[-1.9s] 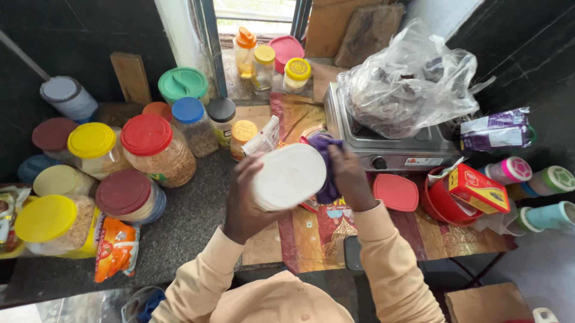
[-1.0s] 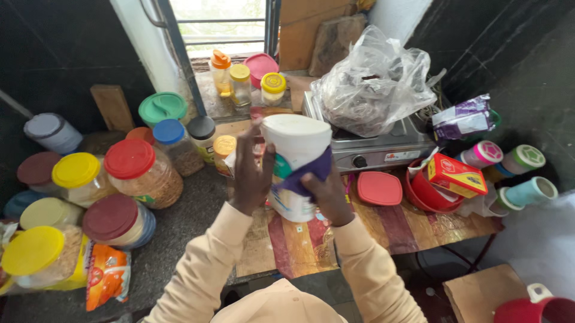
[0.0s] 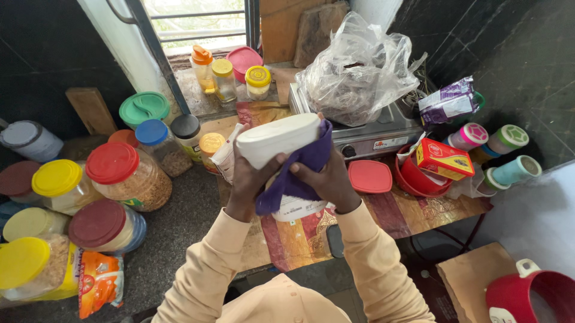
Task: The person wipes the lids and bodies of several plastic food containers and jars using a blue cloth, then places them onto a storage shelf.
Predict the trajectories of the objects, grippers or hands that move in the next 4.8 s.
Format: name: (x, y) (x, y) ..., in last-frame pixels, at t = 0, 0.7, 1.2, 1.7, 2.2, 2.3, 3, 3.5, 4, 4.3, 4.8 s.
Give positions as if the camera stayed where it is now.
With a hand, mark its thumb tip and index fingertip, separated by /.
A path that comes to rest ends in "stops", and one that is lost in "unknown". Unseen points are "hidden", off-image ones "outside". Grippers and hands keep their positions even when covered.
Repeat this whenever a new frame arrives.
white Prohance tub: (284, 172) (277, 163) (268, 156) (289, 184) (284, 187) (285, 189) (288, 198) (287, 208) (276, 198) stops
white oval lid: (279, 133) (259, 123) (262, 119) (294, 139) (291, 154) (292, 156) (297, 159) (347, 135) (345, 156) (340, 158) (292, 169)
purple-blue cloth: (298, 170) (321, 199) (279, 199) (324, 193) (298, 217) (300, 217) (308, 219) (347, 195) (345, 206) (341, 208) (308, 207)
left hand: (281, 158)/(253, 127) (247, 162)/(237, 110) (251, 164)/(260, 131) (261, 187)/(286, 152) (290, 206)/(286, 146) (292, 209)/(275, 135) (295, 220)/(276, 141) (302, 241)/(290, 164) (282, 214)/(242, 168) (282, 203)/(252, 161) (284, 222)/(255, 150)
right hand: (293, 164)/(304, 133) (285, 199)/(302, 179) (268, 199)/(307, 148) (322, 155)/(325, 129) (298, 197)/(308, 151) (301, 197)/(305, 155) (316, 192)/(308, 158) (394, 135)/(372, 139) (375, 159)/(359, 158) (371, 162)/(356, 159) (321, 174)/(317, 164)

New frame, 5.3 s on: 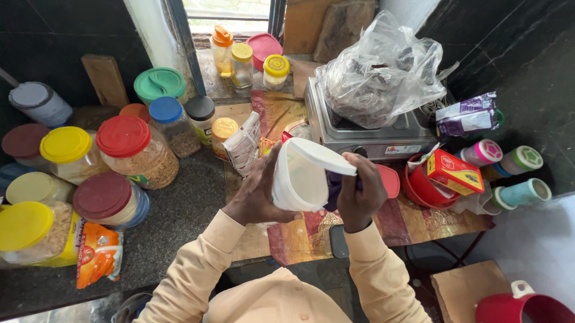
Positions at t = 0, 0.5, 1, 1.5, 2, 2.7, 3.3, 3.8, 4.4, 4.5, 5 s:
white Prohance tub: (296, 184) (298, 186) (292, 191) (292, 190) (298, 206) (299, 212) (295, 209) (292, 190) (275, 140) (278, 139) (325, 116)
white oval lid: (322, 156) (316, 158) (305, 163) (303, 155) (314, 158) (315, 161) (311, 156) (309, 140) (268, 76) (269, 74) (325, 51)
purple-blue cloth: (333, 190) (330, 201) (330, 213) (362, 208) (332, 225) (329, 229) (328, 229) (326, 212) (327, 229) (321, 225) (322, 213)
left hand: (297, 218)/(278, 142) (299, 217)/(279, 140) (300, 212)/(280, 136) (293, 213)/(278, 130) (307, 191)/(298, 134) (307, 183)/(309, 158) (307, 167)/(313, 149) (309, 148)/(293, 108) (214, 93)/(272, 77) (207, 95)/(269, 70) (296, 118)/(259, 65)
right hand: (349, 162)/(352, 157) (338, 169)/(343, 162) (328, 191)/(325, 175) (333, 198)/(343, 143) (328, 197)/(324, 151) (337, 192)/(328, 158) (323, 175)/(322, 149) (326, 161)/(326, 139) (322, 180)/(326, 146) (296, 207)/(335, 152) (364, 156)/(333, 142)

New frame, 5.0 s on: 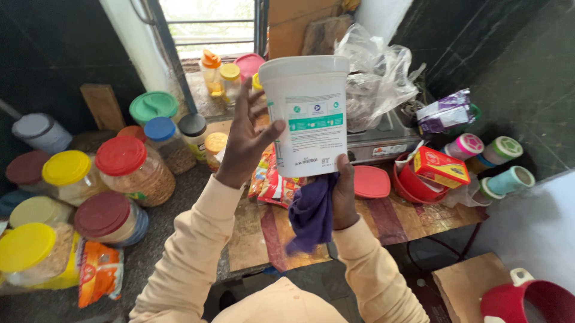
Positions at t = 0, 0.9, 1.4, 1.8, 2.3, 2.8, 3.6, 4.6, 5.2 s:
white Prohance tub: (307, 121) (286, 113) (287, 113) (287, 114) (288, 115) (289, 117) (291, 120) (388, 170) (484, 198)
white oval lid: (304, 63) (280, 51) (281, 50) (282, 52) (283, 55) (284, 57) (287, 62) (366, 120) (464, 146)
purple-blue cloth: (311, 214) (295, 215) (294, 215) (294, 216) (293, 217) (294, 218) (293, 218) (450, 224) (469, 283)
left hand: (280, 123)/(245, 77) (270, 129)/(267, 100) (270, 130)/(268, 100) (272, 130)/(267, 102) (273, 131)/(269, 103) (273, 133)/(269, 104) (277, 137)/(271, 106) (373, 172)/(379, 158) (453, 194)/(475, 187)
right hand: (346, 157)/(318, 146) (303, 167)/(320, 131) (303, 167)/(319, 132) (303, 167)/(320, 133) (303, 168)/(319, 134) (303, 170)/(320, 135) (309, 170)/(321, 137) (535, 221)/(522, 208) (498, 293)/(526, 285)

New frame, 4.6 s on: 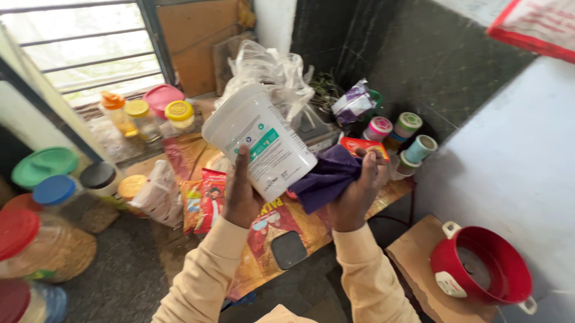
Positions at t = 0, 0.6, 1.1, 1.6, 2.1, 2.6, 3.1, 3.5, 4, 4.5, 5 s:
white Prohance tub: (263, 145) (337, 149) (371, 181) (446, 244) outside outside hidden hidden hidden hidden hidden
white oval lid: (232, 108) (312, 112) (371, 144) (478, 231) outside outside hidden hidden hidden hidden hidden
purple-blue cloth: (326, 178) (353, 221) (386, 228) (467, 274) outside outside hidden hidden hidden hidden hidden
left hand: (246, 149)/(259, 137) (312, 152)/(336, 144) (366, 190)/(349, 155) (427, 271)/(426, 213) outside outside unknown
right hand: (376, 158)/(370, 151) (372, 222)/(390, 210) (380, 229)/(408, 221) (429, 266)/(450, 249) outside outside unknown

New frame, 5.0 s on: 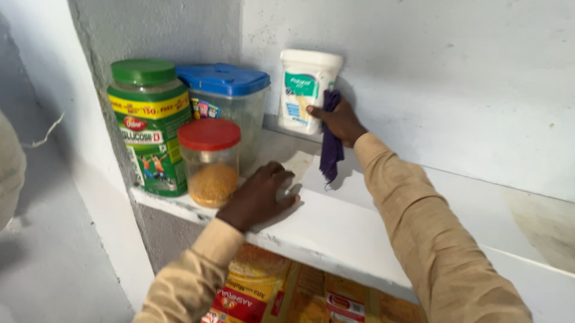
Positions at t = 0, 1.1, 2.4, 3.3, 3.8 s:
white Prohance tub: (305, 94) (269, 109) (298, 148) hidden hidden
white oval lid: (311, 57) (271, 82) (305, 112) hidden hidden
purple-blue cloth: (331, 136) (285, 155) (410, 313) hidden hidden
left hand: (297, 199)/(292, 176) (286, 194)/(285, 179) (349, 320)/(350, 306) unknown
right hand: (309, 110)/(317, 103) (266, 136)/(272, 122) (414, 283)/(414, 253) unknown

